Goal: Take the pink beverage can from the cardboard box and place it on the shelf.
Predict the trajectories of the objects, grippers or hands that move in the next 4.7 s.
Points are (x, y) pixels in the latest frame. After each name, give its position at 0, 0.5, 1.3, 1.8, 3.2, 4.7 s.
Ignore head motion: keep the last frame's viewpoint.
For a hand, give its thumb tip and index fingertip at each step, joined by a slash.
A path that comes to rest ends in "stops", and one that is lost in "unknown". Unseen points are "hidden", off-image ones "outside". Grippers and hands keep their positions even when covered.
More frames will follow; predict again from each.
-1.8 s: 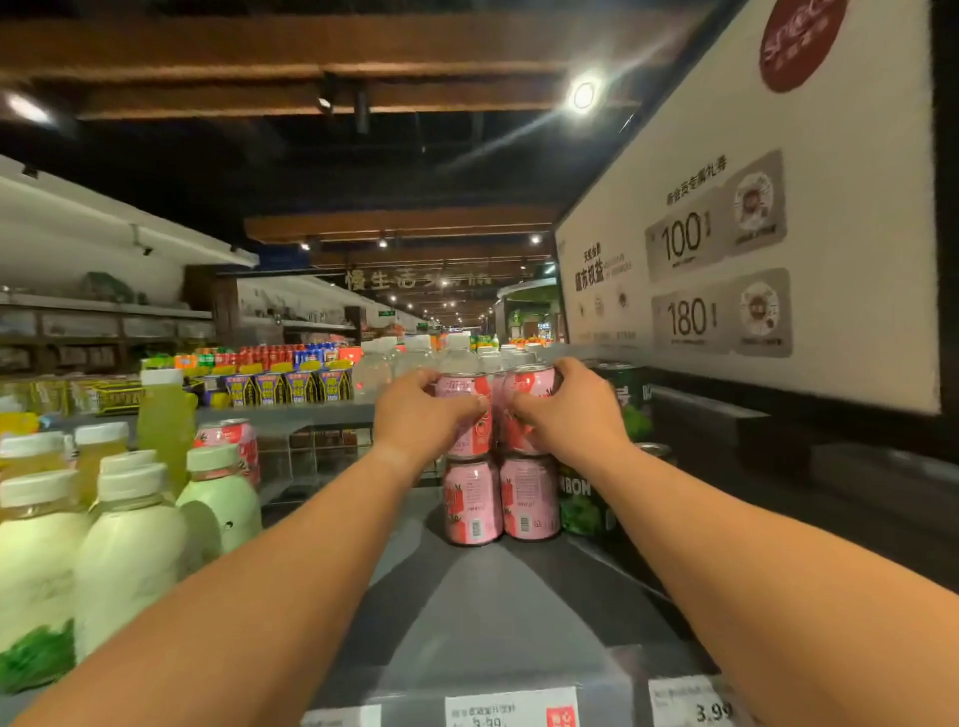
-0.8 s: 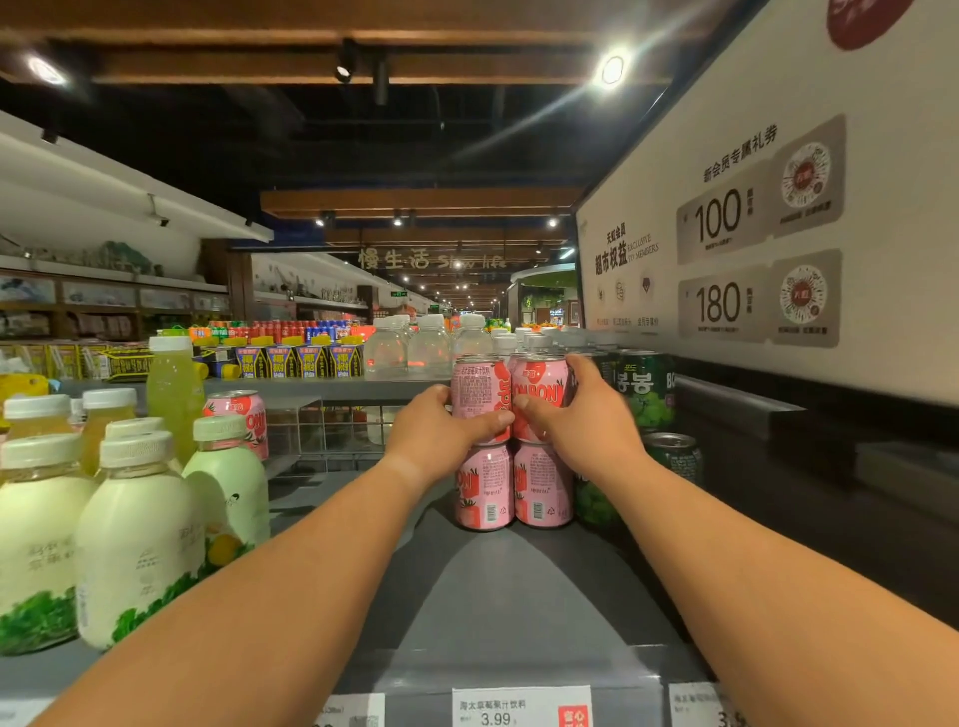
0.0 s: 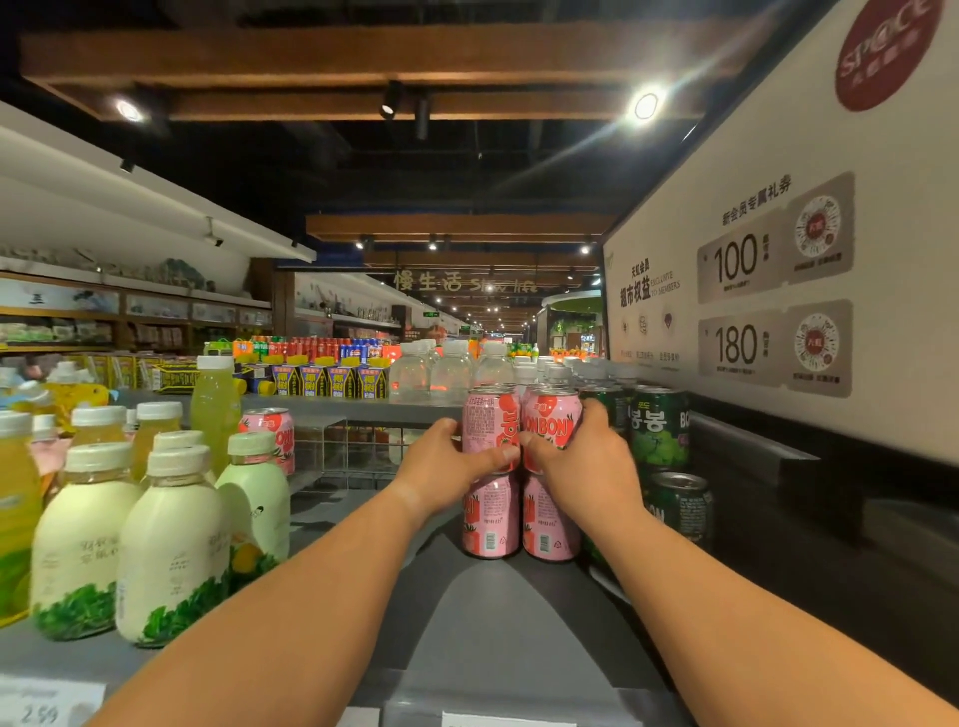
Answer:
left hand: (519, 455)/(482, 439) (436, 409)/(381, 373) unknown
right hand: (525, 434)/(574, 411) (514, 375)/(584, 361) unknown

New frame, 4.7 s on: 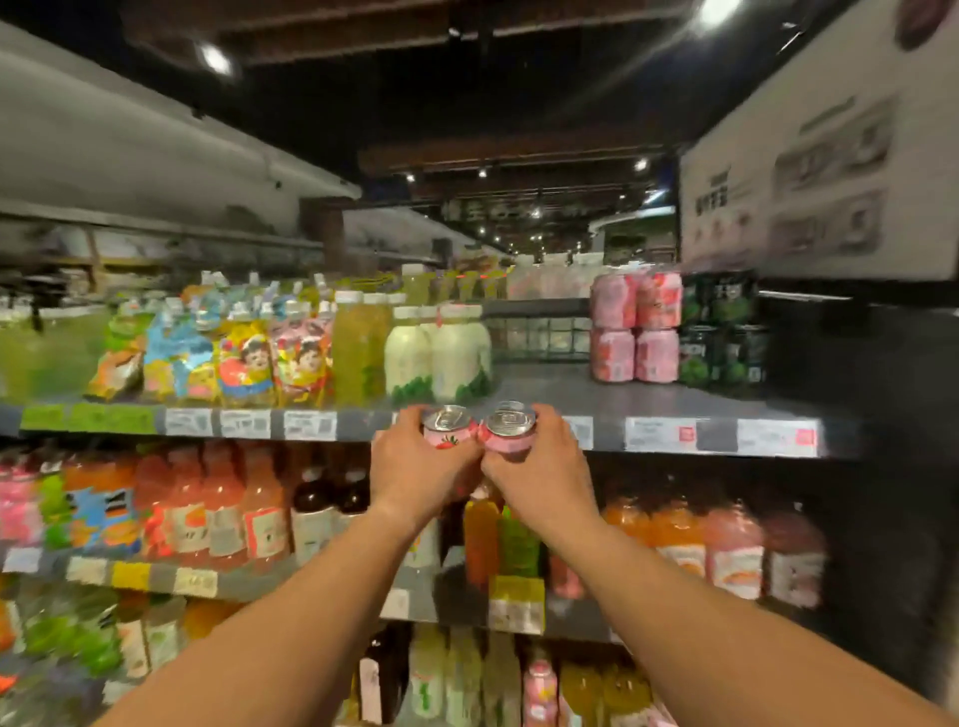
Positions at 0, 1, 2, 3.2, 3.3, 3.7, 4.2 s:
pink strawberry drink can: (448, 432) (628, 353) (624, 356) (619, 364) stops
pink strawberry drink can: (508, 432) (670, 358) stops
left hand: (484, 437)/(448, 425) (641, 354)/(614, 335) (635, 359)/(613, 351) (465, 457)/(432, 422) (370, 579)/(338, 541) outside outside
right hand: (482, 453)/(522, 411) (658, 357)/(690, 344) (650, 354)/(682, 346) (458, 496)/(471, 450) (375, 596)/(398, 538) outside outside

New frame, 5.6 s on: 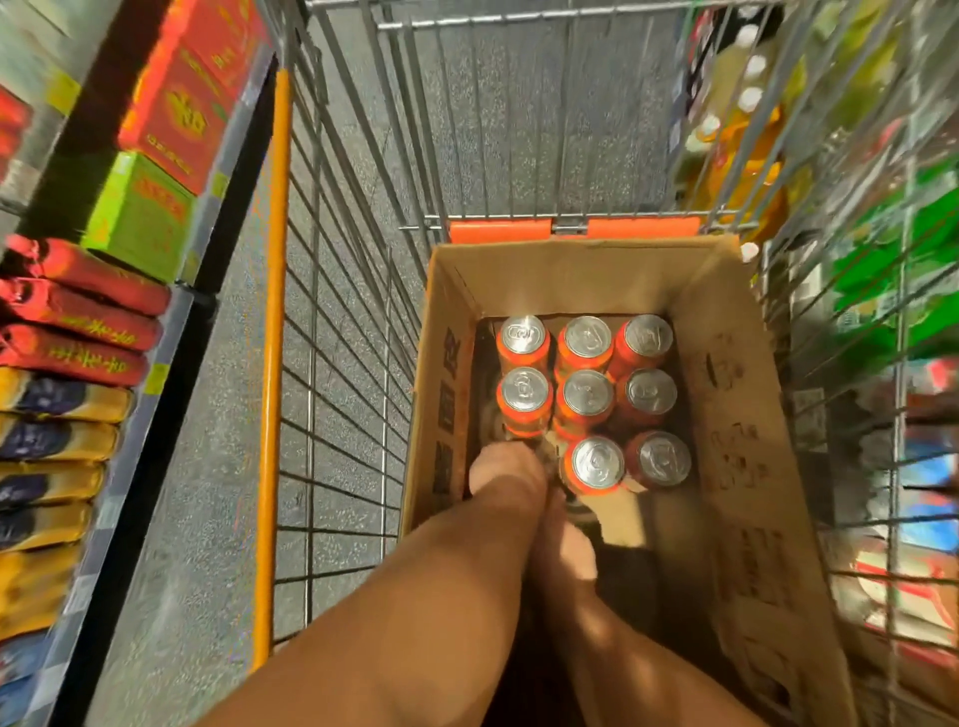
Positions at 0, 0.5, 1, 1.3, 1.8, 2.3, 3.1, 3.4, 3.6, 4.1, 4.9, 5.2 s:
left hand: (523, 470)/(511, 465) (555, 521)/(564, 504) unknown
right hand: (541, 491)/(538, 496) (590, 601)/(628, 552) unknown

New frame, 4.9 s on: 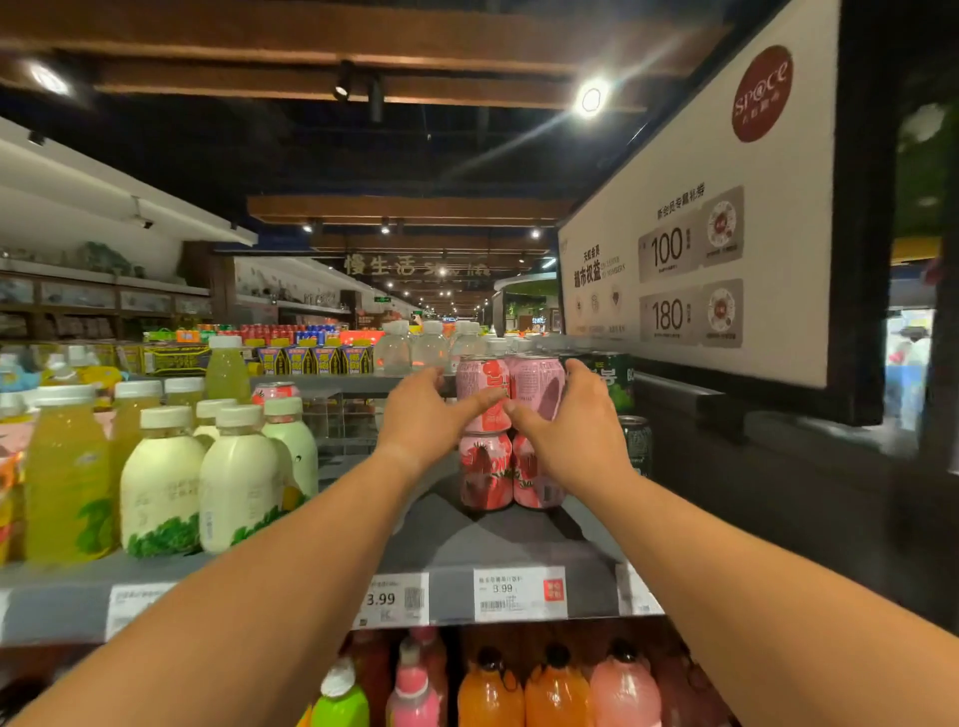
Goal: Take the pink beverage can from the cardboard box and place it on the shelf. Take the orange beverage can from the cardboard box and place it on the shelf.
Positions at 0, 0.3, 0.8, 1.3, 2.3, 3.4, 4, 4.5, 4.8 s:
orange drink can: hidden hidden hidden hidden outside outside (4, 717) (340, 490) (386, 476)
orange drink can: hidden hidden hidden hidden outside outside (129, 692) (440, 480) (451, 487)
left hand: (504, 389)/(454, 372) (454, 431)/(405, 397) unknown
right hand: (506, 399)/(564, 364) (461, 449)/(508, 407) outside unknown

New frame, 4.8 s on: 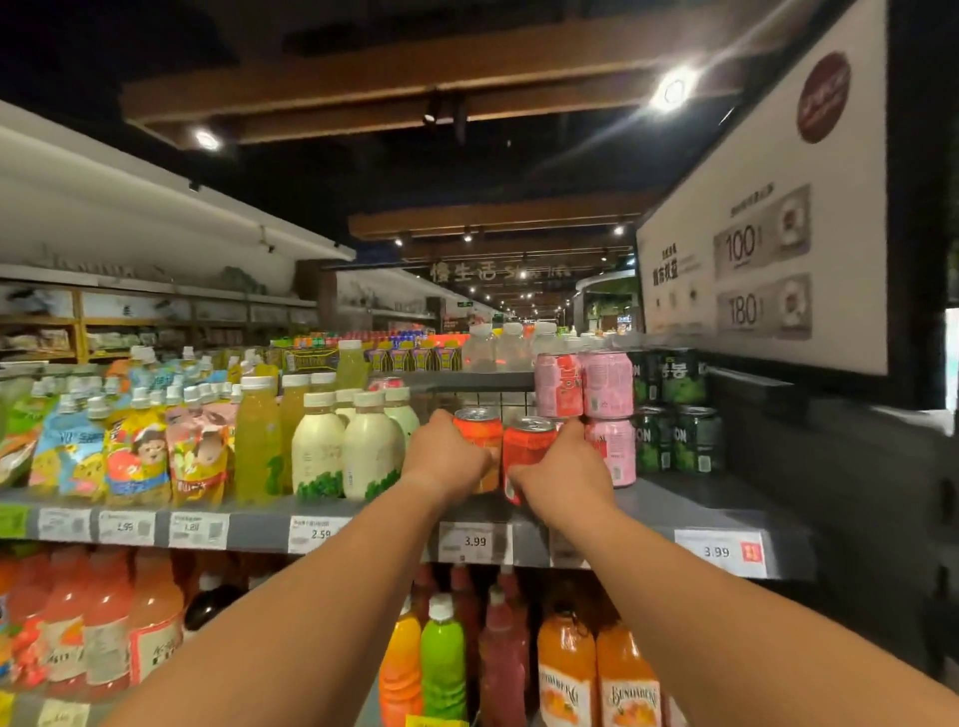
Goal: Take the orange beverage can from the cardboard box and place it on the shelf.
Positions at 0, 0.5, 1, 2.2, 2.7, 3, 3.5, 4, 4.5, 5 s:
orange drink can: (478, 447) (473, 442) (473, 438) hidden hidden hidden (487, 424) stops
orange drink can: (529, 454) (501, 453) (495, 438) hidden (514, 399) (517, 408) (521, 424) stops
left hand: (492, 455)/(464, 435) (484, 457)/(455, 399) (471, 448)/(455, 388) unknown
right hand: (515, 466)/(560, 435) (489, 459)/(517, 439) (506, 448)/(525, 407) unknown

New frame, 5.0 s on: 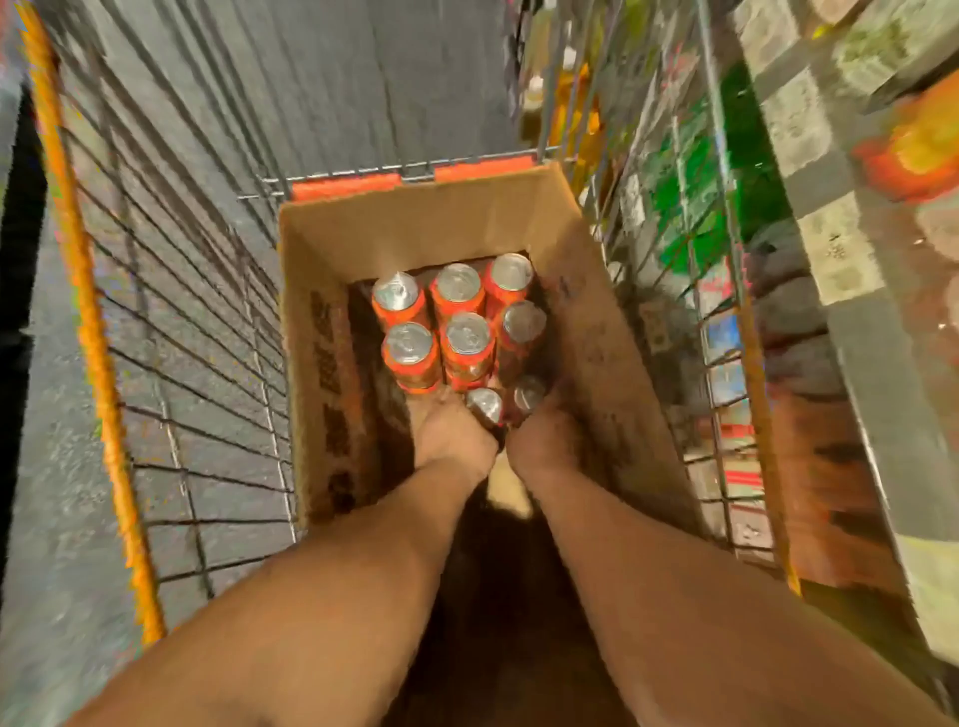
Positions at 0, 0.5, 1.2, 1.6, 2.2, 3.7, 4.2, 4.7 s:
orange drink can: (484, 408) (479, 412) (524, 370) hidden hidden hidden hidden hidden
orange drink can: (526, 399) (517, 403) (686, 498) hidden hidden hidden hidden hidden
left hand: (479, 423)/(467, 405) (479, 419)/(464, 401) (557, 511)/(501, 359) unknown
right hand: (515, 423)/(551, 391) (502, 411)/(533, 386) (564, 546)/(759, 514) unknown

